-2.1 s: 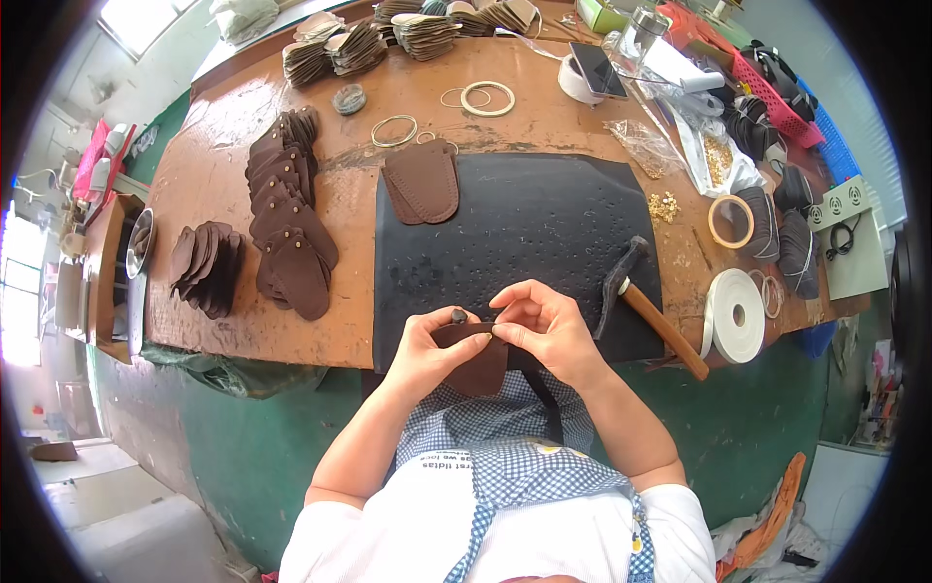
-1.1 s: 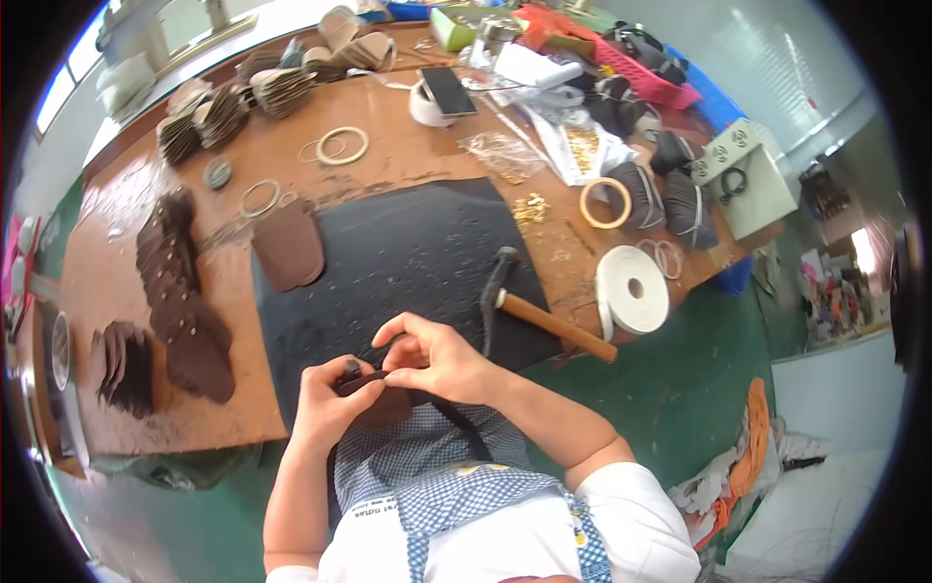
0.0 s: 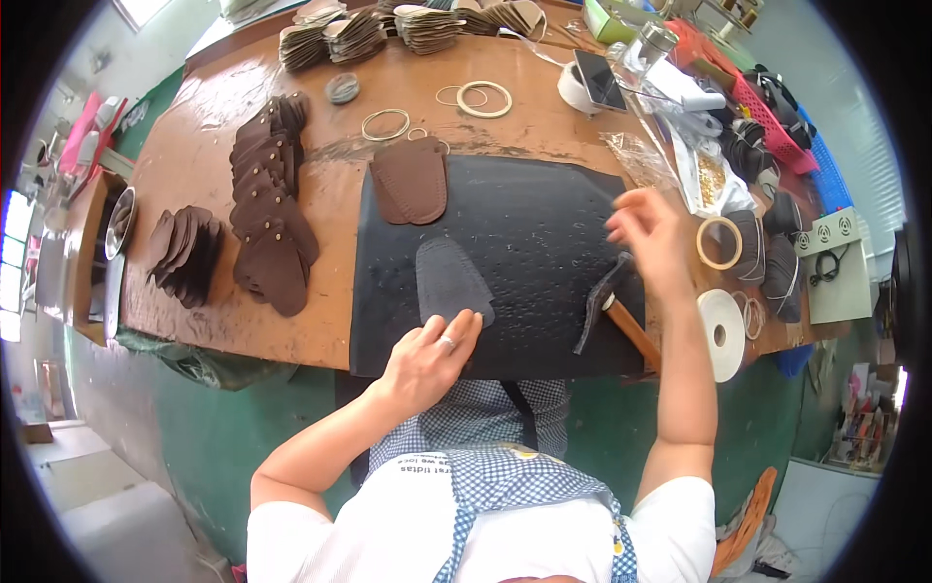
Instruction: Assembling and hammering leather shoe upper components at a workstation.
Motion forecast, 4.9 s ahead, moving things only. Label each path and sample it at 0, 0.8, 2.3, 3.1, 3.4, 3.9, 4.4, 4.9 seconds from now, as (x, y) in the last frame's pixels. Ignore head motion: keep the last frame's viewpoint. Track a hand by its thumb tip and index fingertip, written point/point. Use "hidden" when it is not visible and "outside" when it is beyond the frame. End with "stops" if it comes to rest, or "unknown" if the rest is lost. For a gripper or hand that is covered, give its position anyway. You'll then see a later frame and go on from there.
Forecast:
wooden-handled hammer: (623, 321) (623, 321) (625, 323) (579, 320) (580, 321) (538, 323) stops
small metal setting punch: hidden hidden (402, 295) (427, 250) (443, 269) (443, 275) (423, 263) (404, 255)
brown leather piece: (451, 284) (449, 286) (461, 310) (465, 316) stops
left hand: (450, 353)/(475, 317) (457, 355)/(476, 323) (421, 292)/(420, 283) (449, 264)/(448, 252) (452, 275)/(461, 263) (448, 276)/(456, 266) (440, 268)/(442, 258) (428, 260)/(430, 250)
right hand: (619, 212)/(615, 207) (491, 315)/(486, 313) (616, 326)/(632, 308) (571, 329)/(573, 323) (570, 327)/(576, 327) (531, 338)/(534, 323) stops

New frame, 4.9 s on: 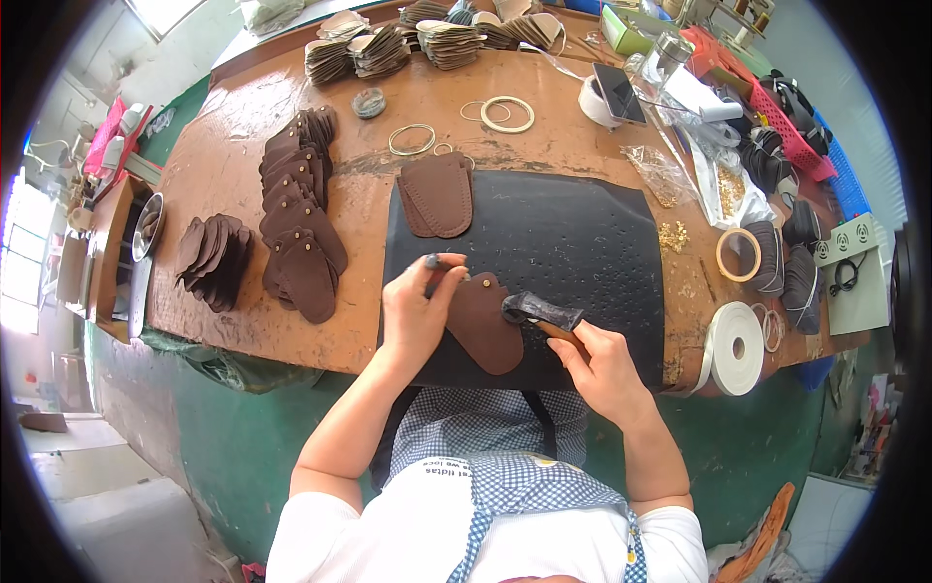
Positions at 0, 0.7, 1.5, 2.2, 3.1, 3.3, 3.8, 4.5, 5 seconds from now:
wooden-handled hammer: (561, 331) (557, 327) (684, 294) (637, 339) stops
small metal setting punch: (431, 265) (476, 269) (491, 271) (436, 291) hidden hidden (442, 309) (479, 331) (479, 341)
brown leather piece: (485, 324) (485, 324) (485, 324) (486, 324) (298, 282) stops
brown leather piece: (440, 194) (440, 194) (440, 194) (440, 194) (444, 196) (446, 194) (489, 353) (503, 370) (505, 372)
left hand: (455, 271)/(456, 261) (491, 278)/(480, 270) (493, 281)/(485, 272) (455, 304)/(441, 288) (422, 181)/(405, 168) (444, 180)/(419, 155) (484, 310)/(485, 299) (505, 334)/(504, 321) (500, 344)/(498, 330)
right hand: (554, 345)/(560, 335) (555, 343)/(560, 327) (659, 309)/(639, 283) (663, 307)/(667, 302) (684, 268)/(684, 261) (681, 300)/(677, 293) (534, 329)/(536, 318) (518, 334)/(522, 330) (517, 343)/(522, 333)

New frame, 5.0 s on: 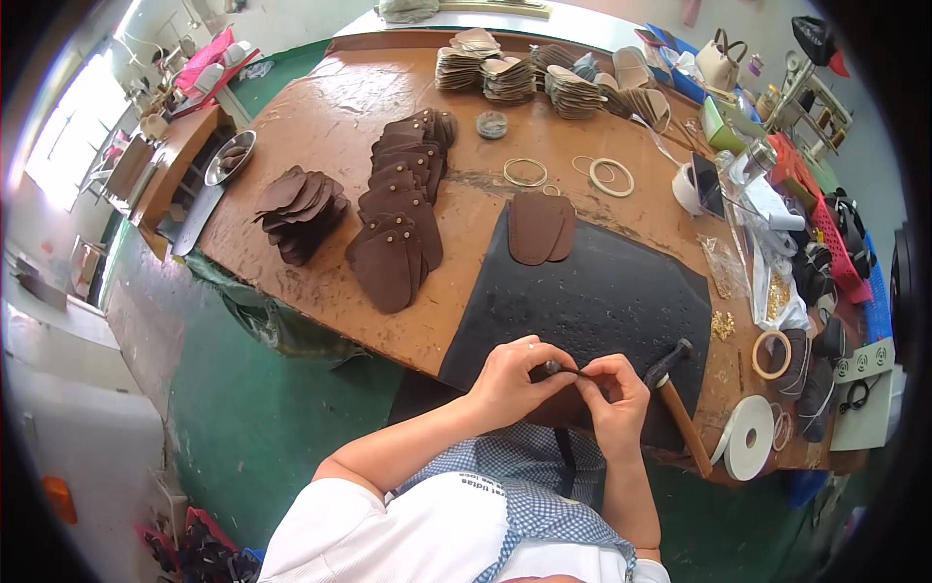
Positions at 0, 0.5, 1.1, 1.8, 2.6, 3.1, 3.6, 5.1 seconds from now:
small metal setting punch: (546, 369) (532, 345) (539, 352) (543, 348) (540, 352) (540, 353) (551, 354) hidden
brown leather piece: (562, 402) (555, 397) (558, 399) (559, 402) (555, 398) (557, 403) (589, 398) (556, 335)
left hand: (564, 376)/(566, 364) (560, 362)/(559, 362) (567, 367)/(557, 371) (569, 364)/(558, 369) (558, 372)/(552, 371) (559, 377)/(552, 372) (561, 371)/(565, 362) (506, 401)/(551, 375)
right hand: (577, 380)/(586, 372) (581, 366)/(584, 352) (565, 384)/(580, 356) (567, 379)/(581, 353) (567, 380)/(583, 353) (568, 382)/(583, 354) (579, 389)/(594, 364) (724, 284)/(725, 282)

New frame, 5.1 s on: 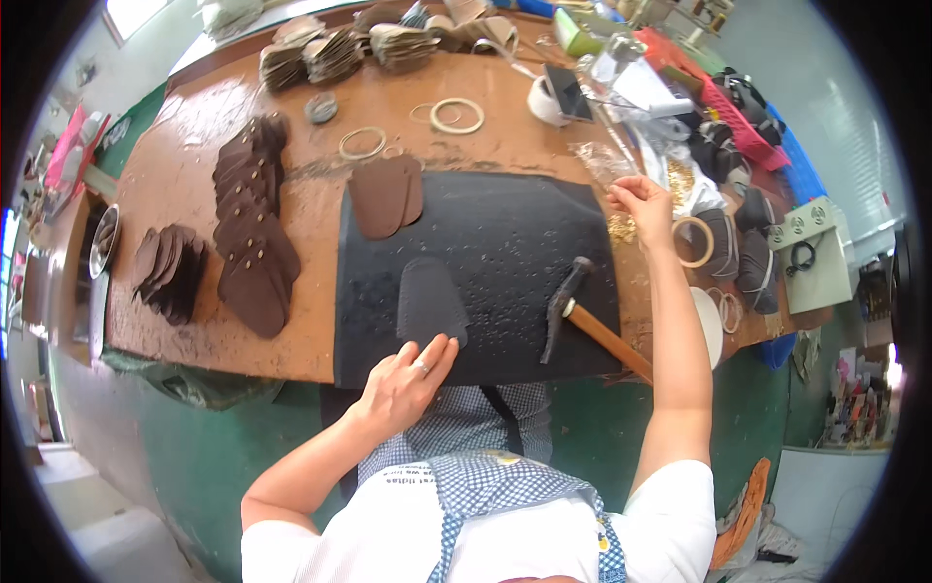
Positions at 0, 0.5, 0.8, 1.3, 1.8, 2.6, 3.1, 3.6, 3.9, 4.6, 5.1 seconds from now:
wooden-handled hammer: (594, 328) (594, 328) (594, 328) (594, 328) (594, 328) (591, 325) (572, 312) (527, 315) (517, 297) (455, 256) (560, 316)
small metal setting punch: hidden hidden hidden hidden hidden (366, 308) (329, 313) (387, 261) (404, 264) (412, 263) (368, 280)
brown leather piece: (431, 302) (429, 302) (425, 302) (426, 304) (422, 303) (412, 321) (411, 320) (411, 320) (411, 320) (411, 320) (418, 315)
left hand: (417, 381)/(448, 341) (423, 386)/(454, 343) (426, 385)/(456, 340) (420, 387)/(446, 351) (426, 376)/(437, 343) (388, 303)/(383, 287) (346, 312)/(346, 300) (408, 271)/(402, 264) (413, 273)/(405, 268) (423, 273)/(410, 270) (377, 281)/(370, 270)
right hand: (613, 185)/(613, 182) (479, 321)/(474, 318) (474, 330)/(470, 326) (460, 338)/(458, 332) (454, 342)/(456, 335) (590, 335)/(603, 314) (573, 327)/(572, 317) (533, 331)/(535, 321) (529, 313)/(528, 295) (472, 281)/(462, 241) (562, 325)/(571, 309)

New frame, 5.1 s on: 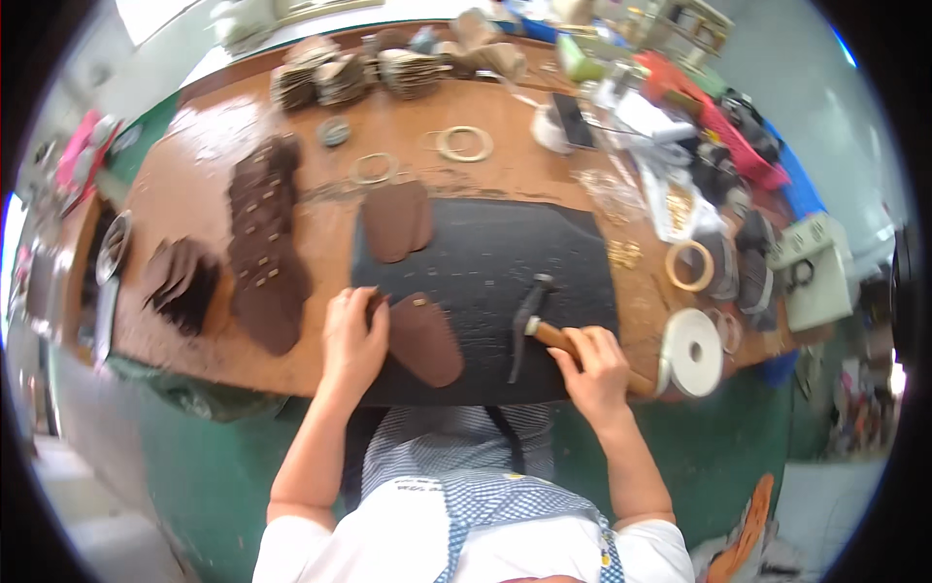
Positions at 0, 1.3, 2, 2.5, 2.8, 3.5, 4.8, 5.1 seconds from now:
small metal setting punch: (374, 303) hidden (381, 217) (408, 340) (418, 345) (435, 349) stops
brown leather piece: (424, 338) hidden (261, 313) stops
brown leather piece: (389, 223) (380, 225) (406, 214) (452, 376) (452, 379) (454, 388) stops
small gold rivet: hidden hidden hidden (464, 341) (458, 349) hidden (463, 360) (463, 363)
left hand: (384, 305)/(377, 293) (383, 208)/(366, 195) (397, 222)/(384, 211) (440, 349)/(442, 337) (445, 354)/(448, 341) (455, 356)/(455, 345) (454, 363)/(451, 359) (457, 366)/(450, 365)
right hand: (561, 348)/(570, 333) (619, 265)/(618, 262) (573, 329)/(577, 322) (467, 348)/(472, 340) (463, 355)/(466, 348) (469, 355)/(474, 348) stops

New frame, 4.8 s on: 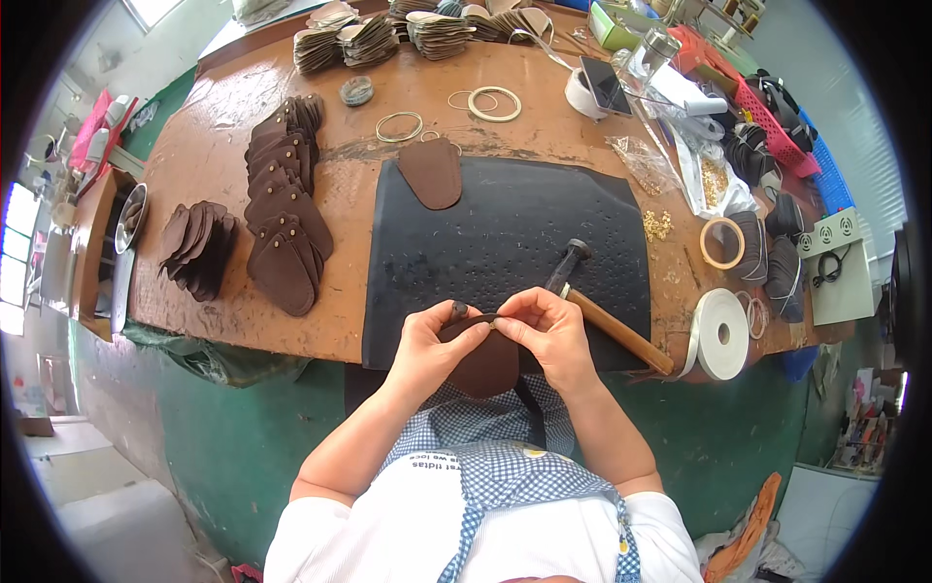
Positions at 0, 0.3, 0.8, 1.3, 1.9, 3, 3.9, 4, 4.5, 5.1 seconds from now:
brown leather piece: (484, 360) (481, 360) (481, 360) (478, 366) (478, 358) (481, 359) (451, 280) (446, 284) (448, 287) (453, 291)
left hand: (483, 327)/(479, 323) (485, 330)/(478, 329) (485, 337)/(475, 328) (483, 336)/(476, 330) (481, 330)/(478, 328) (481, 324)/(481, 325) (448, 327)/(471, 311) (444, 338)/(469, 320) (446, 357)/(470, 325) (456, 357)/(476, 324)
right hand: (500, 321)/(501, 312) (495, 326)/(498, 310) (497, 333)/(498, 312) (492, 336)/(496, 312) (492, 336)/(497, 304) (495, 330)/(504, 291) (652, 210)/(655, 211) (643, 204)/(649, 208) (633, 202)/(635, 200) (492, 315)/(489, 311)

